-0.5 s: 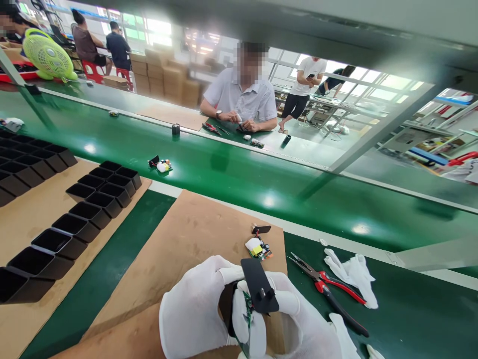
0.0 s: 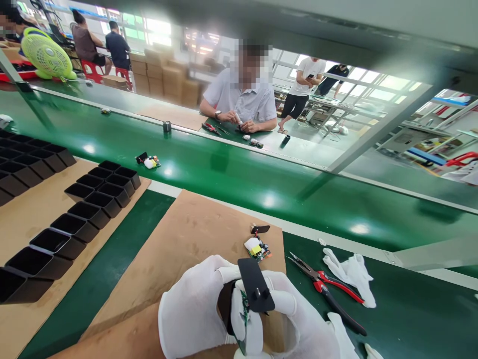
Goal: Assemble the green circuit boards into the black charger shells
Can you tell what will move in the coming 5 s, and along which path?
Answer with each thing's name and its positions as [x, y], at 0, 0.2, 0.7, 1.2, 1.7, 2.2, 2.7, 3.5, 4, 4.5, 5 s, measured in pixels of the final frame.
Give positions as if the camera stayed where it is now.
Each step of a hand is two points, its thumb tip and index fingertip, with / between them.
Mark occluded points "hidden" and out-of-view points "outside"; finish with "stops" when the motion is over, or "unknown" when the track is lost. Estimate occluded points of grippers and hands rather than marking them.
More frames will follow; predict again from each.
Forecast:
black charger shell: [227, 308] [227, 309] [226, 308] [228, 305] [237, 318] [234, 311] [235, 315] [234, 311] [227, 280] [272, 267] [284, 272]
green circuit board with black plug plate: hidden hidden [240, 314] [239, 308] [243, 319] [240, 314] [242, 319] [241, 316] [233, 283] [268, 257] [279, 263]
left hand: [240, 311]/[248, 287] [238, 311]/[249, 285] [236, 306]/[241, 289] [243, 308]/[243, 285] [245, 326]/[250, 296] [243, 308]/[255, 277] [244, 313]/[252, 291] [245, 311]/[253, 288] [249, 295]/[230, 274] [224, 268]/[222, 238] [225, 268]/[232, 255]

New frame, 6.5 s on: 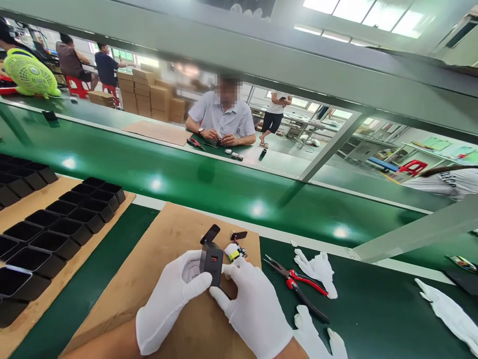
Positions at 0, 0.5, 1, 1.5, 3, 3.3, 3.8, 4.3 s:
black charger shell: [211, 264] [206, 262] [208, 270] [204, 273] [207, 265] [210, 269] [208, 272] [207, 277]
green circuit board with black plug plate: [211, 256] [205, 254] [205, 263] [203, 265] [206, 257] [209, 262] [206, 265] [206, 269]
black tweezers: hidden [249, 285] [245, 290] [238, 291] [252, 285] [248, 288] [243, 289] [239, 291]
left hand: [218, 272]/[216, 257] [216, 273]/[210, 255] [212, 287]/[203, 261] [205, 284]/[197, 257] [213, 274]/[210, 261] [215, 281]/[211, 265] [213, 287]/[205, 269] [211, 287]/[201, 265]
right hand: [218, 282]/[218, 274] [241, 279]/[237, 273] [240, 283]/[228, 272] [233, 284]/[214, 264] [244, 267]/[226, 272] [237, 277]/[223, 262] [234, 280]/[217, 268] [231, 279]/[216, 274]

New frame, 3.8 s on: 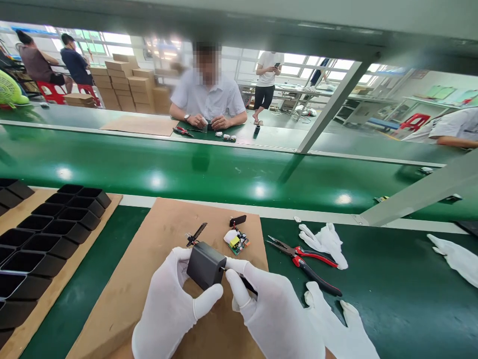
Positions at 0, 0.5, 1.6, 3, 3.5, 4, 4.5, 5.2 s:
black charger shell: [206, 266] [206, 271] [202, 254] [198, 252] [222, 262] [197, 288] [178, 321] outside
green circuit board with black plug plate: [203, 258] [204, 263] [201, 247] [194, 244] [218, 254] [194, 283] [177, 314] [195, 353]
black tweezers: [243, 281] [240, 282] [236, 272] [241, 278] stops
left hand: [213, 282]/[202, 263] [212, 280]/[198, 260] [210, 262]/[200, 249] [208, 263]/[189, 238] [187, 270]/[195, 258] [160, 214]/[159, 210] [165, 217]/[161, 211] [163, 217]/[160, 212]
right hand: [234, 271]/[216, 260] [232, 269]/[217, 266] [228, 258]/[218, 270] [217, 277]/[217, 248] [217, 264]/[218, 241] [203, 292]/[189, 281] [188, 330]/[174, 314] [210, 347]/[186, 341]

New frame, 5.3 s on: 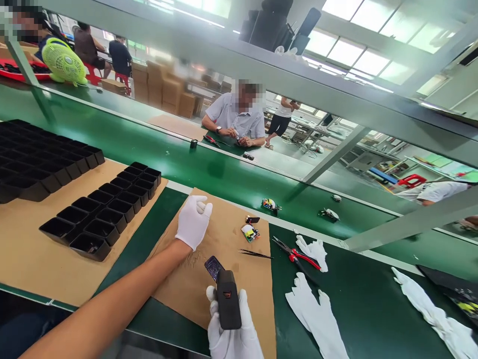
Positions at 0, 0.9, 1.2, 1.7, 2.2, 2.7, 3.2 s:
black charger shell: [229, 300] [250, 270] [234, 248] [230, 242] [229, 245] [232, 250] [233, 252]
green circuit board with black plug plate: [225, 290] [253, 264] [238, 244] [233, 242] [232, 246] [234, 255] [235, 256]
red and black pliers: [293, 254] [293, 254] [293, 254] [296, 258] [268, 263] [264, 268] [262, 271]
left hand: [208, 205]/[205, 200] [231, 230]/[218, 244] [240, 255]/[236, 238] [233, 250]/[233, 235] [228, 247]/[236, 237] [225, 248]/[242, 238] [222, 245]/[239, 236]
right hand: [237, 288]/[213, 289] [252, 271]/[258, 264] [241, 248]/[241, 243] [296, 261]/[302, 269] [272, 268]/[279, 277] [266, 271]/[270, 276] [262, 270]/[267, 275]

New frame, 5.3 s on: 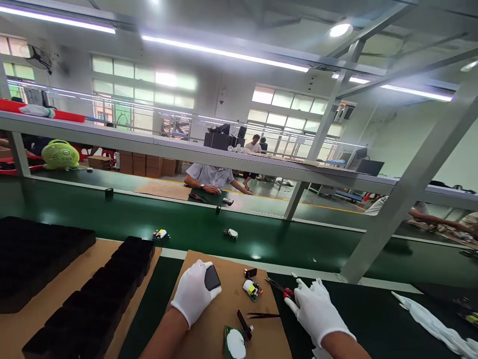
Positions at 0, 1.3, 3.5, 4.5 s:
black charger shell: [211, 278] [213, 273] [248, 339] [249, 339]
green circuit board with black plug plate: [231, 233] [210, 239] [265, 341] [263, 331]
red and black pliers: [288, 293] hidden [275, 283] [275, 283]
left hand: [215, 287]/[212, 265] [222, 288]/[214, 267] outside/[257, 320] outside/[257, 310]
right hand: [280, 285]/[290, 295] [206, 236]/[208, 235] outside/[280, 339] [280, 358]/[267, 316]

